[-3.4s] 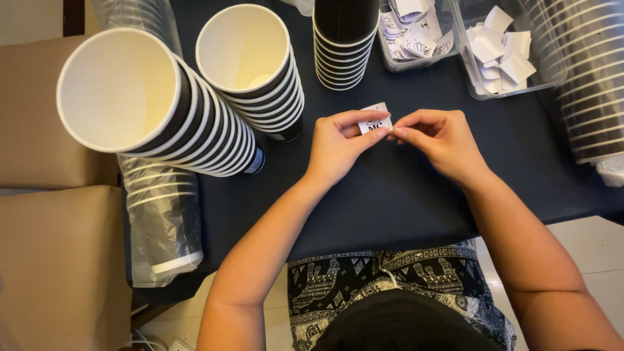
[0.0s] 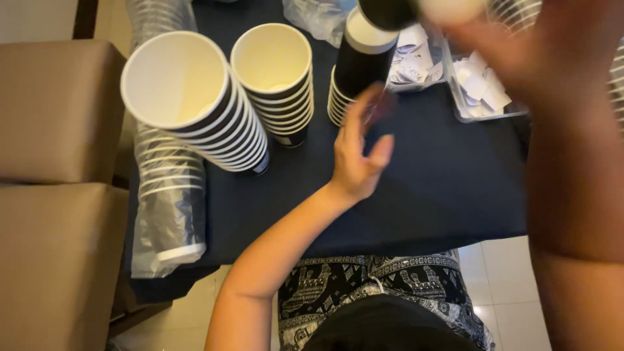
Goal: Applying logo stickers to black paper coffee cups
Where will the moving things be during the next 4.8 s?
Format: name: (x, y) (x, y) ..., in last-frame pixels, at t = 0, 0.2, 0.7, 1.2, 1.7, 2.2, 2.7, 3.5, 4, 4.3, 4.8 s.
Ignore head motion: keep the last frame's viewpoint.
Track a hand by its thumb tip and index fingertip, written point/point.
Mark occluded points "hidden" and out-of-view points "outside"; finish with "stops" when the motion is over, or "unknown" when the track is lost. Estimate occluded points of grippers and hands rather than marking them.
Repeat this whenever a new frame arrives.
black paper cup: (408, 10) (409, 95) (412, 128) (416, 143) (416, 146) (416, 146) (427, 156) (344, 97) (274, 48) stops
white MC logo sticker: hidden (414, 213) (464, 134) (437, 147) (426, 152) (426, 151) (427, 155) hidden hidden hidden hidden
left hand: (380, 142)/(381, 93) (357, 118)/(409, 119) (405, 142)/(409, 111) (402, 135)/(409, 113) (415, 153)/(417, 122) (409, 150)/(417, 125) (407, 148)/(422, 139) (380, 129)/(402, 118) (392, 130)/(412, 127) (391, 131)/(410, 128) (407, 138)/(402, 106)
right hand: (444, 62)/outside (419, 178)/(431, 162) (480, 135)/(483, 132) (443, 148)/(455, 141) (432, 152)/(447, 149) (410, 140)/(455, 134) (419, 179)/(476, 145) unknown

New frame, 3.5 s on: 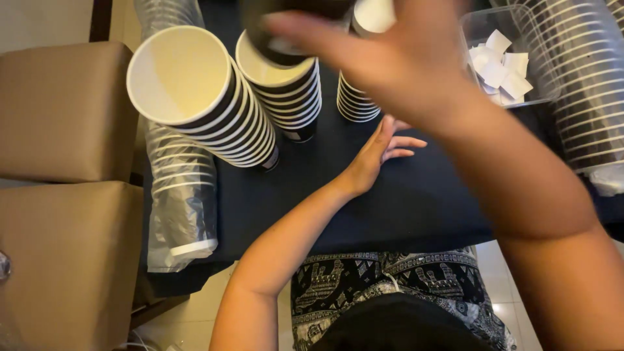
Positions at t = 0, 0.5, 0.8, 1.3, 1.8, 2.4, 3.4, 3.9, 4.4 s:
black paper cup: (345, 90) (275, 43) stops
white MC logo sticker: hidden hidden hidden (420, 91) (414, 117) (402, 123) (404, 121) (405, 122) (425, 136)
left hand: (386, 122)/(409, 110) (397, 122)/(419, 119) (396, 124)/(416, 121) (412, 130)/(406, 98) (411, 126)/(402, 102) (414, 132)/(407, 114) (418, 133)/(408, 114) (419, 133)/(409, 114) (421, 137)/(421, 129)

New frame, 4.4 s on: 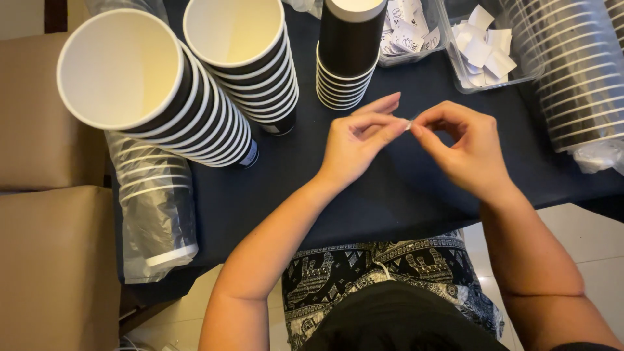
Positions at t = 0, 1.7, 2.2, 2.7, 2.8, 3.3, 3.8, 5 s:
black paper cup: (352, 35) (352, 35) (377, 34) (416, 32) (426, 31) (377, 113) (390, 110) (396, 120)
white MC logo sticker: (407, 125) hidden hidden hidden hidden (409, 206) (447, 104) (400, 125)
left hand: (403, 126)/(402, 118) (368, 101)/(368, 78) (358, 100)/(375, 62) (396, 120)/(387, 74) (404, 146)/(399, 97) (369, 120)/(402, 100) (390, 115)/(377, 87) (385, 116)/(376, 87)
right hand: (414, 127)/(415, 126) (335, 24)/outside unknown

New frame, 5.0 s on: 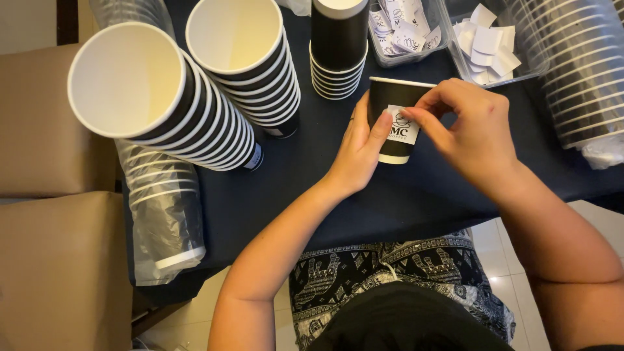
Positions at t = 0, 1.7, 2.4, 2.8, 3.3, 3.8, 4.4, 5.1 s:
black paper cup: (396, 120) (221, 27) stops
white MC logo sticker: hidden hidden hidden (419, 56) (375, 97) (372, 103) stops
left hand: (386, 116)/(377, 87) (367, 112)/(386, 99) (370, 113)/(385, 101) (385, 118)/(378, 90) (366, 107)/(363, 84) (383, 115)/(375, 97) stops

